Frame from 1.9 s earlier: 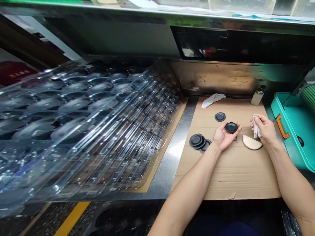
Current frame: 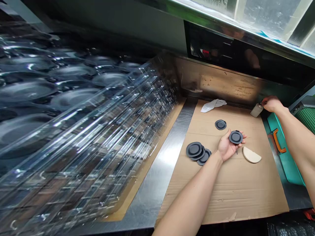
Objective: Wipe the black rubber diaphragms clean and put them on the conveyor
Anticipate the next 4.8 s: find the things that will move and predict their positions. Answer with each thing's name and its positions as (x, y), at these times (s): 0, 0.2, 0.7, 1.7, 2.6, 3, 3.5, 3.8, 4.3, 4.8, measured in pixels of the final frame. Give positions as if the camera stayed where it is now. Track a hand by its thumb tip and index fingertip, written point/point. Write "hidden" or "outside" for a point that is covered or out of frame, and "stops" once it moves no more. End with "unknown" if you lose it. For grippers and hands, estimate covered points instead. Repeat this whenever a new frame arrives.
black rubber diaphragm: (236, 137) (237, 137) (238, 140) (241, 146) (232, 136) (233, 137) (234, 136) (234, 137) (232, 139) (243, 144)
small white rag: (261, 107) (261, 104) (251, 135) (247, 141) (259, 140) (261, 145) (263, 151) stops
cream half-round sponge: (251, 155) (251, 155) (251, 155) (251, 155) (251, 155) (245, 137) (231, 141) (233, 141) (243, 134) (243, 134)
left hand: (231, 130)/(243, 132) (231, 129)/(243, 132) (232, 131)/(244, 135) (243, 134)/(245, 147) (228, 130)/(239, 131) (229, 132)/(236, 130) (229, 130)/(237, 130) (229, 132)/(237, 130) (230, 132)/(236, 132) (245, 136)/(235, 123)

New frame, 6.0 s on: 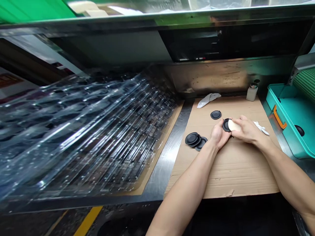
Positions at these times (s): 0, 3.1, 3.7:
stack of black rubber diaphragms: (195, 141) (207, 143) (206, 155)
cream half-round sponge: (233, 125) (241, 129) (241, 129)
left hand: (222, 118)/(231, 118) (210, 151)/(209, 136) (210, 167)/(212, 148)

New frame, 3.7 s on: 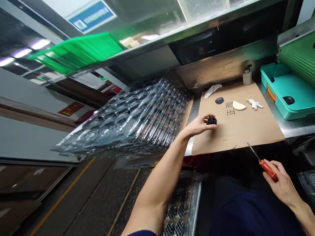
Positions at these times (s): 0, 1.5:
stack of black rubber diaphragms: (211, 121) (210, 176)
orange air blow gun: (268, 169) (241, 187)
left hand: (216, 131)/(217, 121) (216, 173)/(217, 170)
right hand: (267, 175)/(266, 162) (240, 194)/(247, 189)

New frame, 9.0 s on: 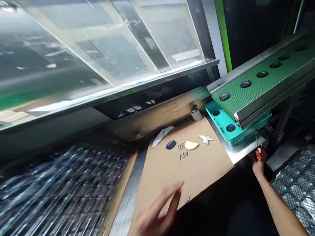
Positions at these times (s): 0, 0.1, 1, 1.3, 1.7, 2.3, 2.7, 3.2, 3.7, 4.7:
black rubber diaphragm: (225, 96) (225, 96) (174, 139) (170, 148) (172, 149) (170, 149) (170, 148) (173, 149) (174, 148) (177, 153)
small white rag: (206, 139) (206, 139) (206, 139) (206, 139) (205, 136) (202, 129) (199, 130) (193, 103) (194, 104) (181, 145)
left hand: (181, 195)/(187, 184) (195, 152)/(199, 142) (175, 136)/(176, 133) (166, 147)/(171, 140) (168, 147)/(174, 139) (167, 147)/(176, 140) (167, 148)/(177, 141) (167, 145)/(178, 142) (167, 144)/(178, 141) (170, 142)/(184, 150)
right hand: (253, 153)/(259, 146) (254, 154)/(258, 147) (258, 153)/(259, 148) (255, 159)/(262, 167) (201, 141)/(202, 137) (193, 125)/(197, 129) (191, 127)/(195, 128) (190, 103)/(194, 103) (194, 106)/(196, 105) (178, 146)/(181, 148)

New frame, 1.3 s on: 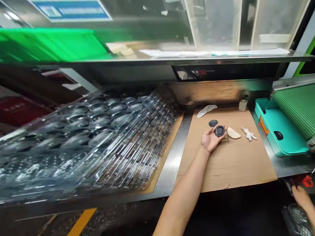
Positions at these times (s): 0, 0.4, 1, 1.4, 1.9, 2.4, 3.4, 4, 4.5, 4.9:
black rubber diaphragm: (220, 131) (223, 133) (217, 131) (217, 130) (220, 132) (221, 132) (224, 138) stops
small white rag: (249, 134) (248, 134) (245, 125) (243, 124) (246, 96) (245, 97) (228, 133) (224, 131) stops
left hand: (214, 128)/(219, 123) (219, 129)/(224, 124) (213, 127)/(224, 126) (212, 128)/(223, 126) (215, 126)/(225, 128) (216, 125)/(225, 127) (221, 126)/(230, 138) (222, 127)/(230, 140) stops
right hand: (287, 181)/(291, 193) (248, 138)/(247, 134) (241, 118)/(242, 122) (239, 119)/(241, 122) (244, 95)/(246, 96) (245, 98)/(246, 98) (226, 133)/(227, 135) stops

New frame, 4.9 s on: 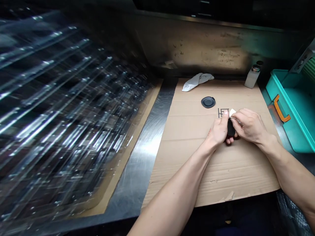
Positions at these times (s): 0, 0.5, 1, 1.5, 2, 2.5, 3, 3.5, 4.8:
black rubber diaphragm: (230, 128) (219, 120) (221, 116) (223, 114) (212, 111) (214, 115) (219, 116) (218, 118) (222, 118)
small white rag: (232, 119) (248, 114) (249, 114) (253, 110) (271, 125) stops
cream half-round sponge: (232, 113) (232, 113) (232, 113) (232, 113) (238, 119) (221, 110) (235, 104) (231, 120) (234, 113)
left hand: (228, 110)/(236, 132) (214, 112)/(231, 116) (213, 105)/(229, 107) (215, 105)/(225, 103) (206, 105)/(213, 100) (212, 107)/(222, 105) (212, 107)/(223, 108) (218, 107)/(227, 109) (217, 110)/(225, 110)
right hand: (234, 120)/(233, 123) (243, 108)/(241, 109) (242, 109)/(239, 109) (247, 105)/(247, 106) (238, 117)/(240, 108) (218, 121)/(214, 115) (228, 115)/(224, 110) (224, 126)/(221, 112) (226, 120)/(225, 111)

